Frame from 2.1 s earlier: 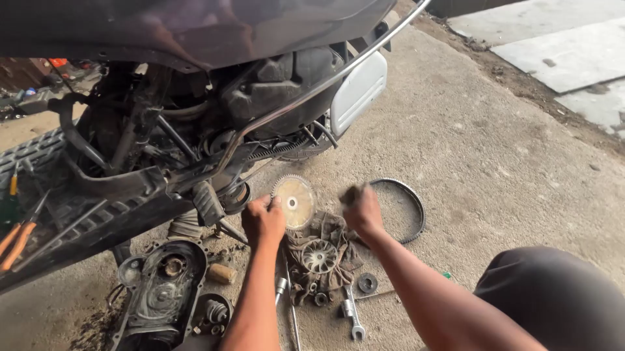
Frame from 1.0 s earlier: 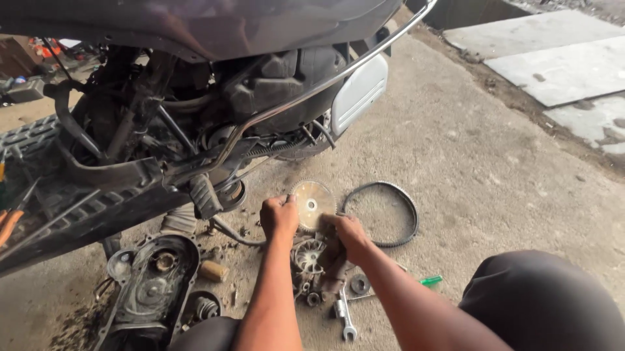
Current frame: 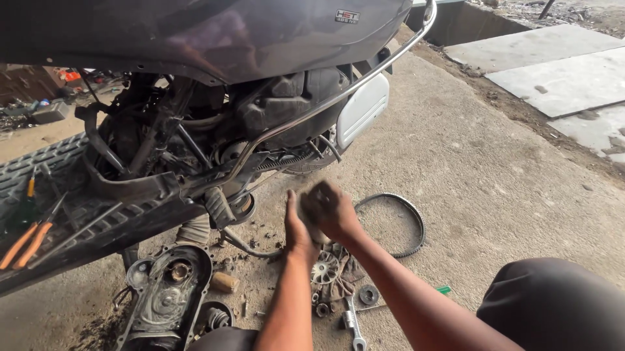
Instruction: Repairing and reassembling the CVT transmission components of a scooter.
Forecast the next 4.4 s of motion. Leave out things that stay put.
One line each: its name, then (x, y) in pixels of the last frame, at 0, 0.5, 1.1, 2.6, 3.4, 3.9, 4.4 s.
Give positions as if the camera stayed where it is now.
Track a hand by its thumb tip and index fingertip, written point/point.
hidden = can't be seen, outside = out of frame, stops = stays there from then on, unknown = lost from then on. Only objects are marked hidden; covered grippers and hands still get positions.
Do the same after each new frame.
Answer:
toothed metal pulley disc: (311, 216) (303, 215) (329, 177) (312, 191) (291, 204) (245, 170) (233, 170)
small dirty reddish rag: (320, 207) (341, 253) (326, 220) (307, 237) (280, 243) (280, 226) (278, 221)
left hand: (287, 193)/(314, 189) (267, 201)/(283, 201) (329, 233)/(323, 221) (294, 195)/(290, 195) (282, 231)/(274, 228) (264, 206)/(259, 203) (255, 196)/(251, 192)
right hand: (309, 199)/(312, 193) (325, 211)/(329, 226) (339, 185)/(333, 193) (330, 182)/(327, 183) (298, 199)/(298, 191) (264, 175)/(265, 171) (242, 172)/(246, 166)

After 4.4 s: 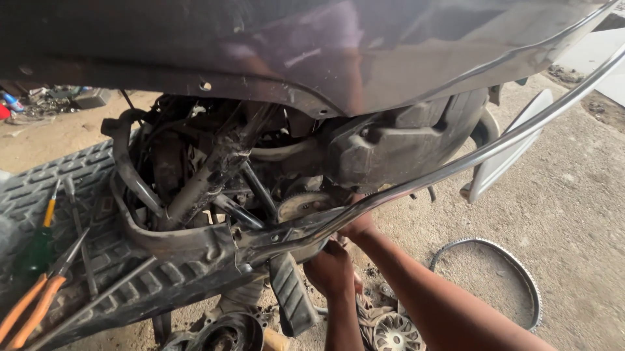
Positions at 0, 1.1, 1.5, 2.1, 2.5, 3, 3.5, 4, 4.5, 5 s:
toothed metal pulley disc: (307, 208) (307, 199) (304, 198) (303, 199) (307, 194) stops
finned metal fan plate: (395, 334) (395, 334) (395, 334) (395, 334) (395, 334) (395, 334) (395, 334) (393, 334) (387, 289) (411, 258)
small dirty reddish rag: (355, 278) (356, 276) (356, 278) (355, 284) (335, 304) (347, 306) (337, 334) (346, 331) (357, 321) (371, 320)
left hand: (327, 238)/(321, 231) (328, 231)/(326, 230) (327, 228)/(314, 226) (328, 228)/(302, 225) (319, 256)/(310, 254) (351, 282)/(343, 273) (337, 302)/(331, 286) (341, 301)/(339, 287) (371, 283)/(353, 299) (403, 275)/(376, 257)
right hand: (315, 206)/(318, 195) (318, 198)/(318, 187) (320, 196)/(317, 185) (316, 193)/(314, 187) (347, 217)/(360, 218) (392, 286)/(399, 283) (420, 311)/(423, 312) outside/(416, 332) (398, 307)/(398, 268) (451, 267)/(425, 243)

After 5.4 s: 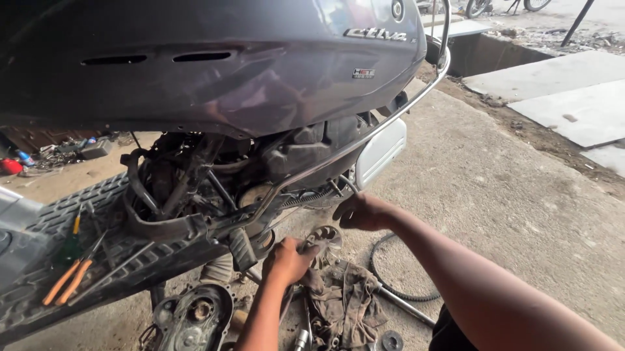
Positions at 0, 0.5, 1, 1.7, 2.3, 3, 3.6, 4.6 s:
finned metal fan plate: (323, 244) (323, 245) (297, 227) (300, 217) (300, 219) (299, 215) (295, 210) (293, 225)
small dirty reddish rag: (308, 276) (309, 278) (302, 262) (302, 250) (300, 249) (301, 248) (297, 250) (297, 282)
left hand: (319, 249)/(300, 243) (321, 249)/(309, 251) (301, 233)/(282, 238) (297, 223)/(286, 221) (294, 221)/(280, 216) (299, 218)/(285, 213) (291, 216)/(279, 213) (297, 228)/(287, 232)
right hand: (341, 224)/(333, 220) (331, 225)/(331, 228) (299, 232)/(301, 188) (293, 227)/(289, 171) (306, 200)/(307, 158) (417, 124)/(406, 110) (329, 213)/(327, 205) (298, 252)/(309, 194)

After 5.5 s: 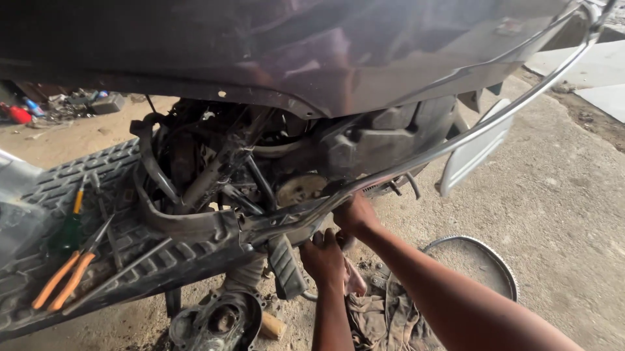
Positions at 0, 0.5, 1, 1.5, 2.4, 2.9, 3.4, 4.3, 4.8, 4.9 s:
finned metal fan plate: (327, 216) (296, 194) (299, 192) stops
small dirty reddish rag: (352, 273) (345, 266) (340, 268) (342, 271) (368, 284) (365, 264) (403, 254) (342, 234) (373, 241) (365, 260)
left hand: (330, 229)/(318, 234) (322, 223)/(313, 216) (317, 222)/(309, 215) (313, 233)/(307, 235) (365, 238)/(370, 229) (359, 243)/(363, 241) (402, 245)/(387, 242) (328, 222)/(335, 192) (357, 227)/(383, 212) (347, 261)/(370, 252)
right hand: (335, 200)/(326, 194) (318, 205)/(321, 197) (326, 203)/(331, 208) (333, 213)/(346, 216) (368, 273)/(370, 270) (406, 277)/(414, 272) (419, 288)/(414, 272) (385, 222)/(399, 160) (390, 224)/(387, 206) (388, 269)/(375, 248)

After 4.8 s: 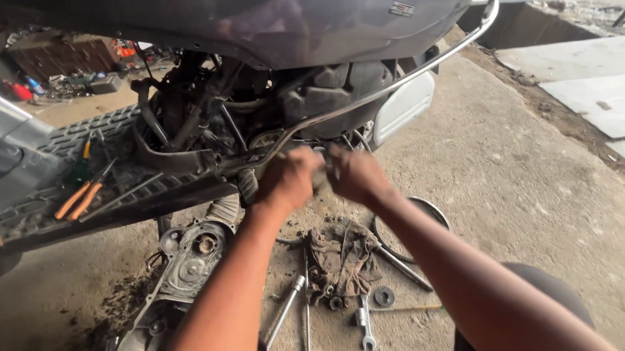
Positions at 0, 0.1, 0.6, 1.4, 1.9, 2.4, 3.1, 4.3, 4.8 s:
small dirty reddish rag: (314, 175) (314, 198) (298, 244) (296, 250) (295, 256) (297, 264) (304, 240) hidden hidden
small round metal ratchet nut: (336, 303) (336, 303) (336, 303) (336, 303) (337, 305) (325, 262) (305, 191) (283, 163) (282, 161)
left hand: (302, 165)/(322, 155) (300, 197)/(319, 193) (285, 246)/(290, 245) (288, 239)/(291, 236) (291, 245)/(292, 242) (293, 246)/(295, 242) (312, 204)/(302, 204) unknown
right hand: (332, 169)/(332, 157) (336, 209)/(328, 195) (333, 282)/(331, 287) (352, 276)/(347, 281) (343, 303)/(345, 304) (343, 294)/(346, 290) (313, 188)/(310, 181) (294, 166)/(290, 165) (288, 163)/(278, 165)

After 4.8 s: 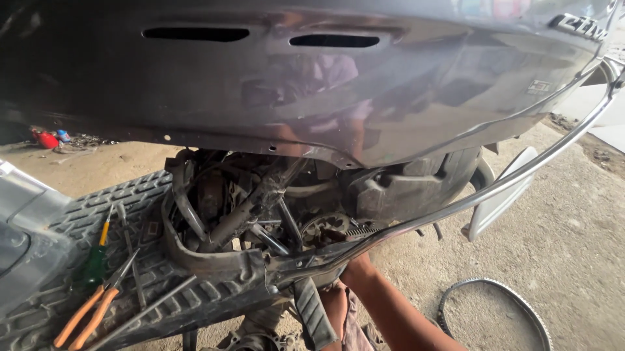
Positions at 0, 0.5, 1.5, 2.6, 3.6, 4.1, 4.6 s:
small dirty reddish rag: hidden (354, 326) (362, 330) (362, 331) (366, 302) (363, 294) (395, 340)
small round metal ratchet nut: (330, 236) (328, 232) (333, 221) (333, 216) (322, 203) hidden hidden
right hand: (334, 233)/(320, 233) (331, 225)/(317, 223) (339, 221)/(326, 219) (336, 209)/(323, 209) (371, 229)/(367, 238) (414, 227)/(412, 237) (491, 247)/(488, 257)

